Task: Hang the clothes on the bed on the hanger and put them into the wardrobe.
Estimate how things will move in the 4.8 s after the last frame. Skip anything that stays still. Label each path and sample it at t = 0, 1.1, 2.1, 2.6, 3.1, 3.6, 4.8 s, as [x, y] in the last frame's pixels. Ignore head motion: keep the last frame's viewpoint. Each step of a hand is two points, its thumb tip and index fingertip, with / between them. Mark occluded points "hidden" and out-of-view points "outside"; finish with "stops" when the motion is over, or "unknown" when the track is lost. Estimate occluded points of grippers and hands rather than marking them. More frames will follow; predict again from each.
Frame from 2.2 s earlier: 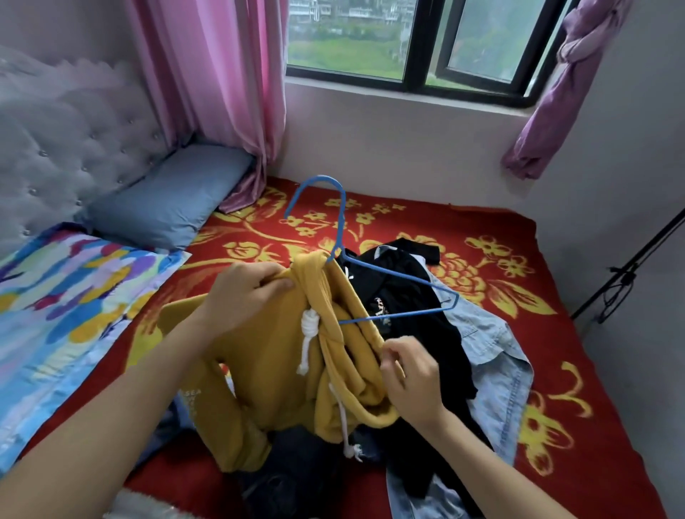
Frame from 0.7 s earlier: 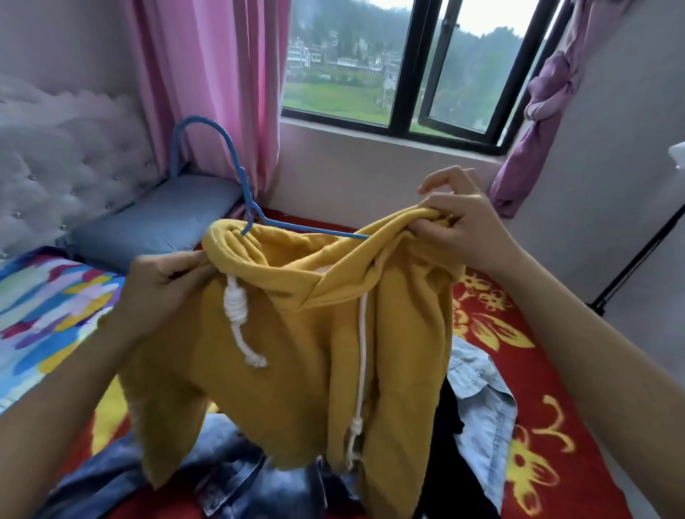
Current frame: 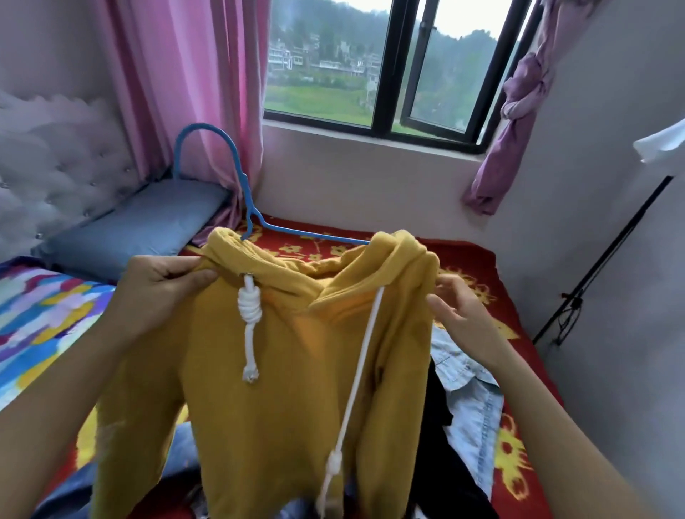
yellow hoodie: [289, 375] [257, 385] [232, 359] outside hidden hidden hidden
blue hanger: [253, 219] [269, 236] [228, 205] outside hidden hidden hidden
left hand: [214, 272]/[214, 246] [214, 268]/[233, 276] [30, 278]/[45, 273] unknown
right hand: [417, 290]/[418, 286] [372, 282]/[396, 299] [348, 276]/[364, 274] outside unknown

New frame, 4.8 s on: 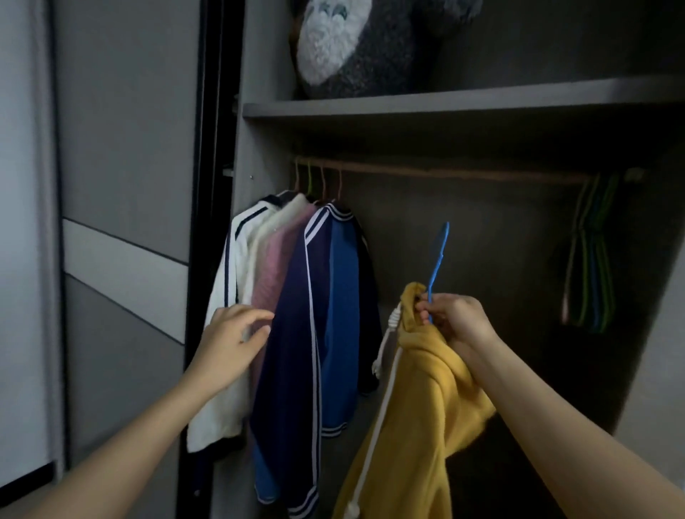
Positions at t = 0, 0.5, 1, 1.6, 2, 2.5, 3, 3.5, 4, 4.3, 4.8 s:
yellow hoodie: [417, 417] [382, 290] [370, 265] [347, 269] [357, 276] [346, 264] [346, 264] [346, 264] [346, 264] hidden hidden
blue hanger: [431, 287] [368, 201] [350, 182] [335, 191] [340, 192] [336, 194] [336, 194] [336, 194] hidden hidden hidden
pink hanger: [570, 262] [570, 262] [570, 262] [570, 262] [570, 262] [570, 262] [570, 262] [582, 231] [545, 236] [527, 272] outside
left hand: [265, 328]/[274, 314] [314, 217]/[313, 204] [322, 221]/[323, 203] [323, 221]/[328, 223] [324, 222]/[325, 215] [362, 216]/[366, 215] [444, 255]/[449, 254] [463, 270]/[469, 268] [496, 251]/[486, 208] [488, 252]/[496, 235] [525, 464]/[558, 463]
right hand: [420, 308]/[412, 299] [384, 221]/[380, 217] [372, 194]/[362, 193] [345, 208]/[339, 209] [348, 207]/[349, 206] [405, 213]/[407, 216] [557, 252]/[576, 243] [606, 264]/[609, 260] [574, 279]/[579, 255] [596, 352]/[586, 302] unknown

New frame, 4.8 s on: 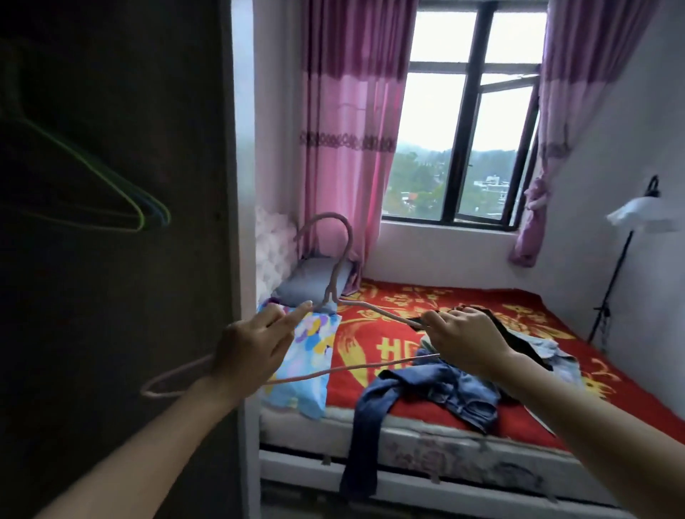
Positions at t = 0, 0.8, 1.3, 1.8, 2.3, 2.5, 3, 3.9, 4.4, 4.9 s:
pink hanger: [330, 319] outside [598, 368] [566, 354] [563, 329] [564, 322] [542, 336] [533, 337] [525, 344] [525, 344]
plain black long-sleeved top: [512, 340] [512, 340] [512, 340] [512, 340] [512, 340] [512, 340] [512, 340] [512, 340] [512, 340] [494, 330]
left hand: [293, 318]/[310, 296] [674, 421]/[651, 422] [562, 359]/[549, 363] [520, 355]/[521, 351] [524, 330]/[524, 328] [527, 325]/[529, 322] [500, 335]/[496, 330] [469, 345]/[460, 344] [467, 342]/[460, 340] [478, 344]/[470, 343]
right hand: [436, 344]/[438, 331] [671, 425]/outside [586, 364]/[603, 377] [561, 348]/[582, 359] [555, 327]/[568, 336] [556, 321]/[566, 328] [539, 335]/[536, 340] [523, 341]/[526, 339] [506, 347]/[515, 345] [521, 349]/[516, 346]

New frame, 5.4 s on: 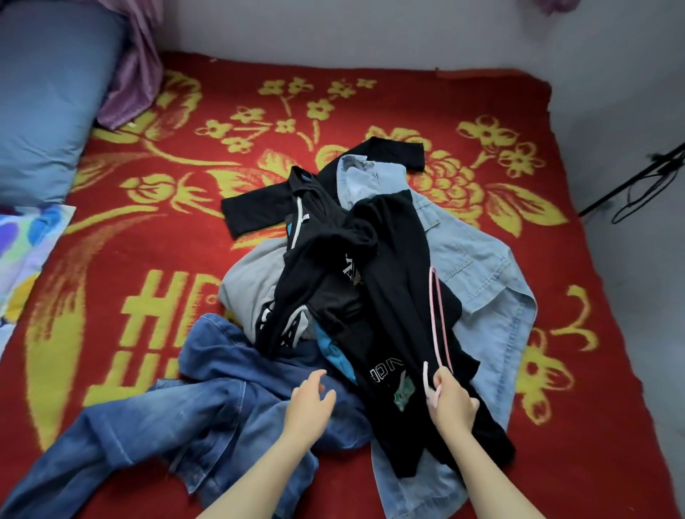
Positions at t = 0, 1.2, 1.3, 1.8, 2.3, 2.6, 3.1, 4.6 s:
pink hanger: [441, 348] outside outside [491, 490] [514, 462] [526, 469] [479, 430] [318, 508]
plain black long-sleeved top: [391, 273] [375, 389] [368, 395] [353, 400] [367, 397] [376, 397] [372, 419] [300, 498]
left hand: [330, 388]/[325, 368] [265, 461]/[266, 451] [232, 476]/[228, 468] [301, 452]/[270, 442] [391, 376]/[379, 333] [385, 387]/[386, 350] [352, 460]/[359, 457] outside
right hand: [438, 386]/[436, 392] [481, 507]/outside [480, 499]/outside [470, 480]/[496, 509] [496, 466]/[523, 493] [510, 469]/[537, 494] [446, 446]/[468, 462] [321, 499]/outside

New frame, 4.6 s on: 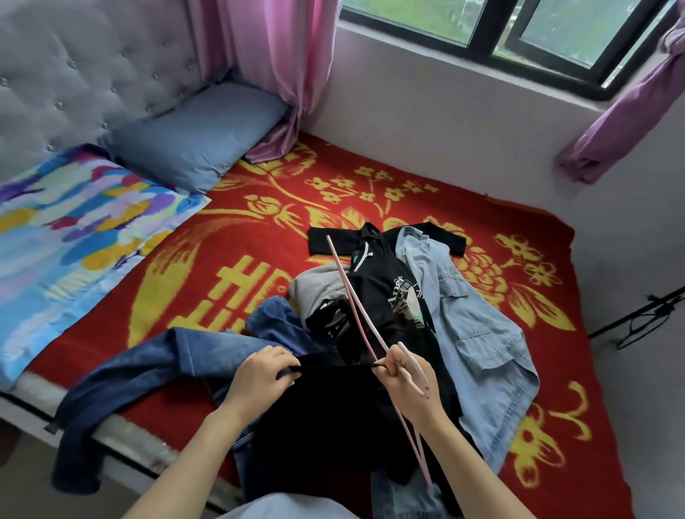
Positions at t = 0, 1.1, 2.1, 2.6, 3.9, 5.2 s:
pink hanger: [385, 358] [478, 395] [475, 396] [494, 399] [468, 341] [388, 215]
plain black long-sleeved top: [326, 428] [337, 441] [338, 412] [353, 388] [363, 387] [349, 323]
left hand: [295, 377]/[296, 369] [285, 385]/[302, 376] [422, 370]/[423, 372] [360, 290]/[373, 302] [423, 307]/[410, 302] [356, 199]/[384, 193]
right hand: [380, 367]/[387, 377] [462, 386]/[459, 398] [446, 374]/[447, 378] [498, 390]/[484, 390] [465, 299]/[474, 315] [395, 354]/[413, 357]

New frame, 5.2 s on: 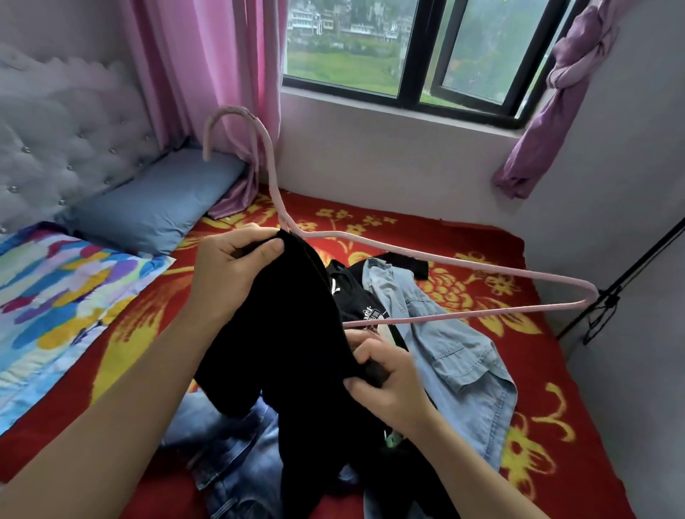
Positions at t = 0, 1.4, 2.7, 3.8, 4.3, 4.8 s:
pink hanger: [310, 251] [267, 240] [352, 256] [380, 233] [367, 238] [127, 296]
plain black long-sleeved top: [289, 353] [304, 367] [324, 384] [336, 380] [336, 393] [194, 492]
left hand: [284, 241]/[299, 233] [256, 255]/[256, 238] [246, 300]/[259, 290] [266, 246]/[254, 244] [255, 271]/[240, 267] outside
right hand: [342, 376]/[353, 376] [377, 314]/[387, 308] [422, 309]/[448, 332] [484, 325]/[496, 354] [380, 261]/[369, 210] [105, 317]/[130, 323]

